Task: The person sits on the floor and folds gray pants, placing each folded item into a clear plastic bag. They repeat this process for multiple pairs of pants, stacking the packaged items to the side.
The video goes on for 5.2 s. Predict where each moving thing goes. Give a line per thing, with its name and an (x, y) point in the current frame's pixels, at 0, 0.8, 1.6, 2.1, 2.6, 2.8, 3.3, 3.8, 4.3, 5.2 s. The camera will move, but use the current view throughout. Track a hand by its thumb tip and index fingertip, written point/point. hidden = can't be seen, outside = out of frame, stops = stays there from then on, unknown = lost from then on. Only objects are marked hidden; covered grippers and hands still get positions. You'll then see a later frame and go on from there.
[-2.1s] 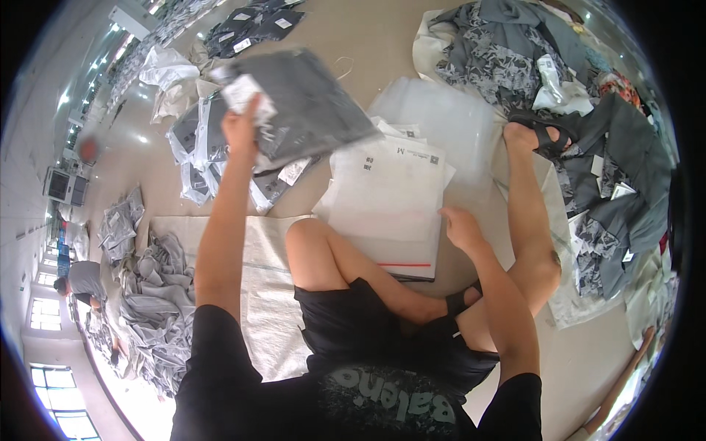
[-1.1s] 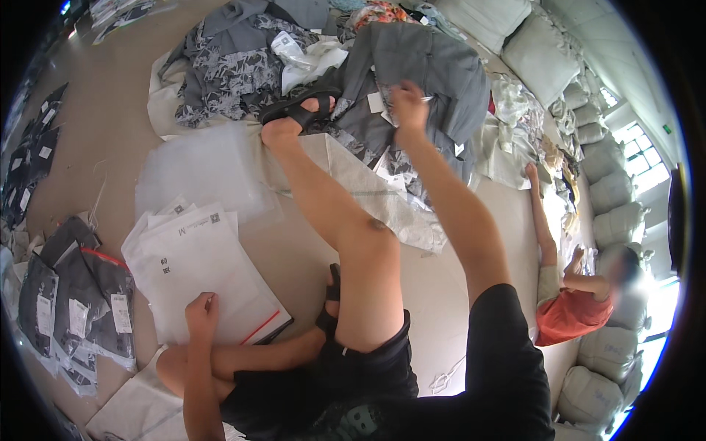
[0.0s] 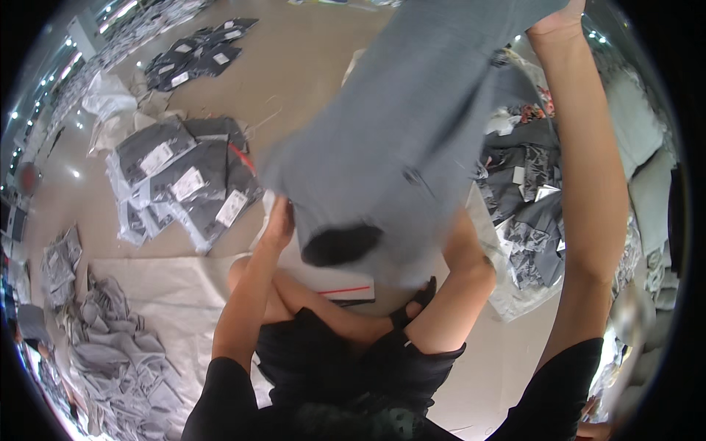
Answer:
gray garment with patterned trim: (392, 143) (303, 248) (308, 280) (288, 286) (299, 159) (345, 230) (352, 202) (372, 137) (370, 132) (380, 205)
left hand: (283, 184)/(295, 180) (240, 265)/(233, 229) (261, 250)/(250, 236) (216, 186)/(212, 184) (109, 23)/(114, 26) (230, 113)/(211, 123) (227, 80)/(228, 83) (233, 46)/(229, 44) (240, 6)/(249, 6) (403, 51)/outside

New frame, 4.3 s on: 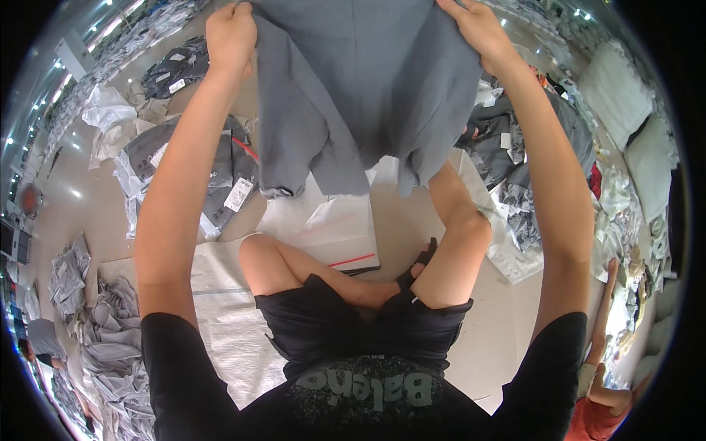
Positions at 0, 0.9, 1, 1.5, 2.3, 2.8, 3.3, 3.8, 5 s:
gray garment with patterned trim: (359, 88) (367, 126) (376, 134) (347, 184) (355, 181) (358, 185) (365, 198) (363, 215) (364, 208)
left hand: (246, 4)/(252, 4) (370, 18)/outside (375, 12)/outside (336, 157)/(316, 149) (362, 188)/(363, 174) (368, 193)/(368, 182) (360, 197)/(358, 192) (320, 201)/(320, 210) (351, 231)/(343, 235)
right hand: outside/(436, 13) (529, 19)/outside (464, 67)/(428, 58) (375, 191)/(385, 188) (367, 221)/(364, 208) (374, 131)/(382, 131) (401, 187)/(389, 182) (391, 196)/(399, 187) (381, 204)/(380, 202)

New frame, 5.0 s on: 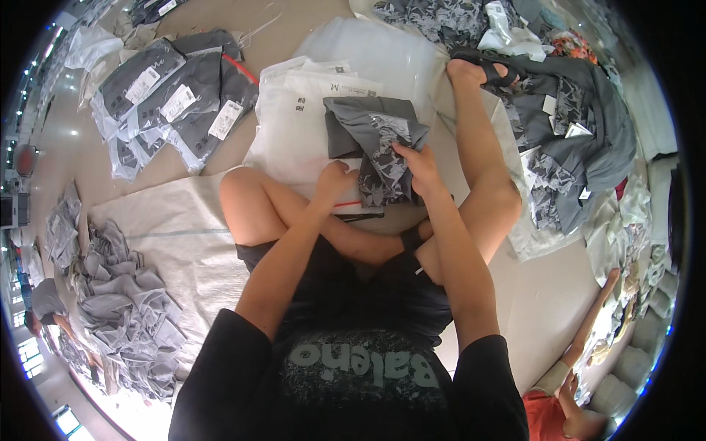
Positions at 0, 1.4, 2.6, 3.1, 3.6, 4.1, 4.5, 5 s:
gray garment with patterned trim: (375, 143) (378, 140) (369, 157) (367, 158) (366, 151) (372, 150) (411, 135) (429, 155)
clear plastic bag with red zip strip: (303, 132) (303, 132) (303, 132) (303, 132) (303, 132) (303, 132) (303, 132) (329, 142)
left hand: (357, 167)/(346, 169) (375, 169)/(366, 165) (331, 149)/(318, 140) (336, 154)/(323, 141) (340, 160)/(336, 144) (379, 183)/(370, 165) (334, 179)/(334, 171) (325, 159)/(326, 151)
right hand: (396, 143)/(396, 140) (400, 154)/(400, 140) (377, 151)/(381, 131) (385, 155)/(394, 150) (379, 158)/(389, 151) (355, 155)/(390, 148) (415, 127)/(420, 133) (434, 146)/(433, 135)

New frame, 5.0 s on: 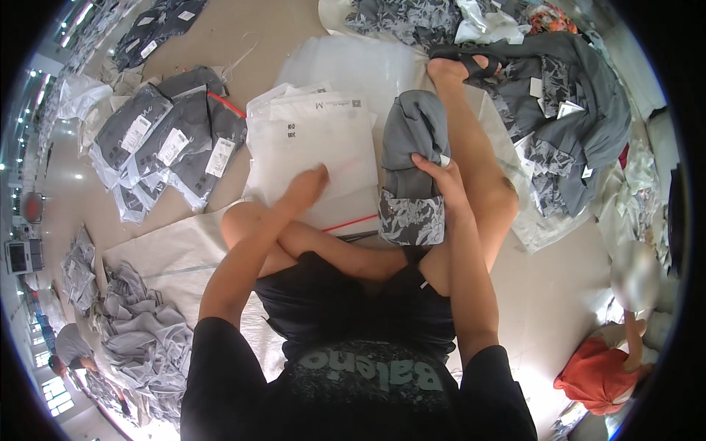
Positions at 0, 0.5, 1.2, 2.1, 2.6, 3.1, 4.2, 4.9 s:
gray garment with patterned trim: (415, 165) (416, 165) (388, 183) (366, 241) (405, 191) (397, 212) (390, 174) (393, 150)
clear plastic bag with red zip strip: (320, 165) (296, 141) (310, 146) (329, 169) (297, 207) (336, 200) (365, 177) (370, 168)
left hand: (319, 183)/(319, 175) (299, 150)/(297, 148) (326, 168)/(324, 167) (347, 161)/(343, 158) (300, 170)/(302, 159) (350, 199)/(346, 192) (355, 205)/(353, 197) (359, 218)/(357, 205)
right hand: (417, 157)/(417, 144) (421, 154)/(418, 147) (391, 182)/(391, 166) (389, 258)/(377, 224) (415, 165)/(415, 133) (388, 194)/(389, 179) (394, 168)/(395, 163) (407, 165)/(418, 163)

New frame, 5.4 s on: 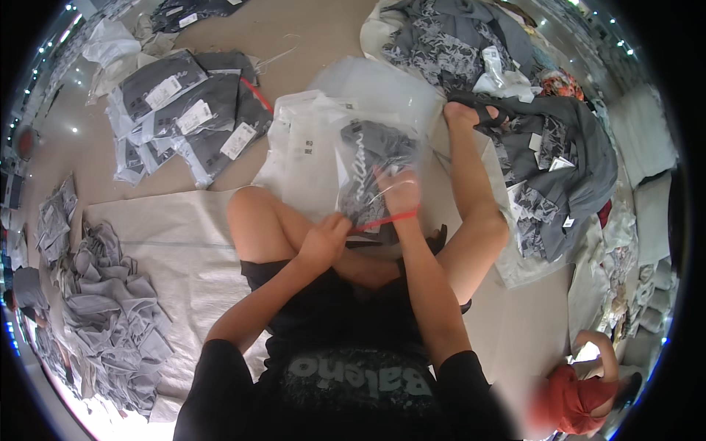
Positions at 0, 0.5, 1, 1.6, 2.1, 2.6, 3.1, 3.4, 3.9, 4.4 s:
gray garment with patterned trim: (377, 171) (368, 143) (380, 152) (377, 152) (362, 147) (376, 122) hidden hidden hidden (380, 140)
clear plastic bag with red zip strip: (377, 171) (369, 148) (379, 153) (375, 156) (359, 148) (363, 121) (338, 138) (362, 161) (364, 164) (381, 161)
left hand: (342, 231)/(346, 223) (347, 204)/(345, 196) (353, 213)/(355, 205) (345, 214)/(346, 207) (334, 194)/(337, 190) (309, 94)/(319, 87) (249, 77)/(257, 74) (346, 125)/(351, 108) (364, 136)/(367, 129) (342, 146)/(339, 130)
right hand: (376, 166)/(395, 172) (377, 160)/(398, 138) (393, 178)/(400, 161) (357, 191)/(359, 166) (396, 183)/(400, 176) (424, 132)/(412, 135) (416, 150)/(417, 144) (401, 167)/(399, 161) (396, 168)/(394, 163) (444, 172)/(439, 162)

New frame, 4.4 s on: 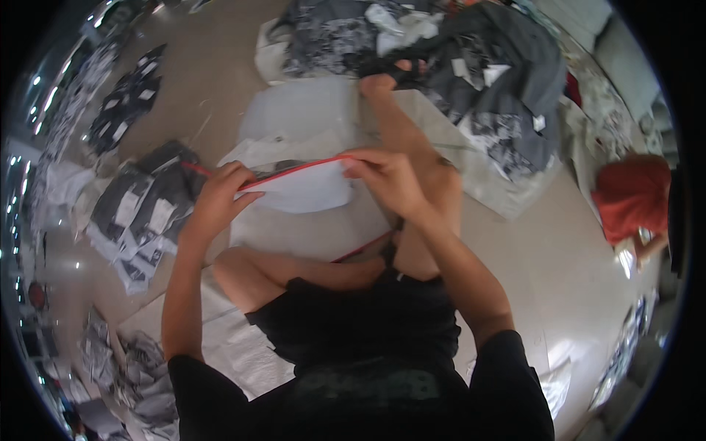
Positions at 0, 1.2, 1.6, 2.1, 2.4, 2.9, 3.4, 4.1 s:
gray garment with patterned trim: (281, 172) hidden (308, 175) (309, 171) (187, 176) hidden hidden hidden
clear plastic bag with red zip strip: (300, 185) (292, 138) (319, 184) (325, 182) (204, 182) (134, 157) stops
gray garment with patterned trim: (518, 61) (518, 61) (518, 61) (518, 61) (518, 61) (518, 61) (528, 60) outside
left hand: (260, 194)/(249, 183) (203, 160)/(202, 153) (270, 199)/(262, 199) (287, 172)/(286, 170) (162, 160)/(163, 161) (187, 218)/(181, 210) (300, 218)/(293, 200) (315, 181)/(301, 155)
right hand: (350, 164)/(343, 158) (341, 95)/(337, 97) (324, 171)/(318, 149) (308, 181)/(311, 156) (313, 186)/(311, 175) (320, 218)/(314, 211) (494, 67)/(518, 66) outside

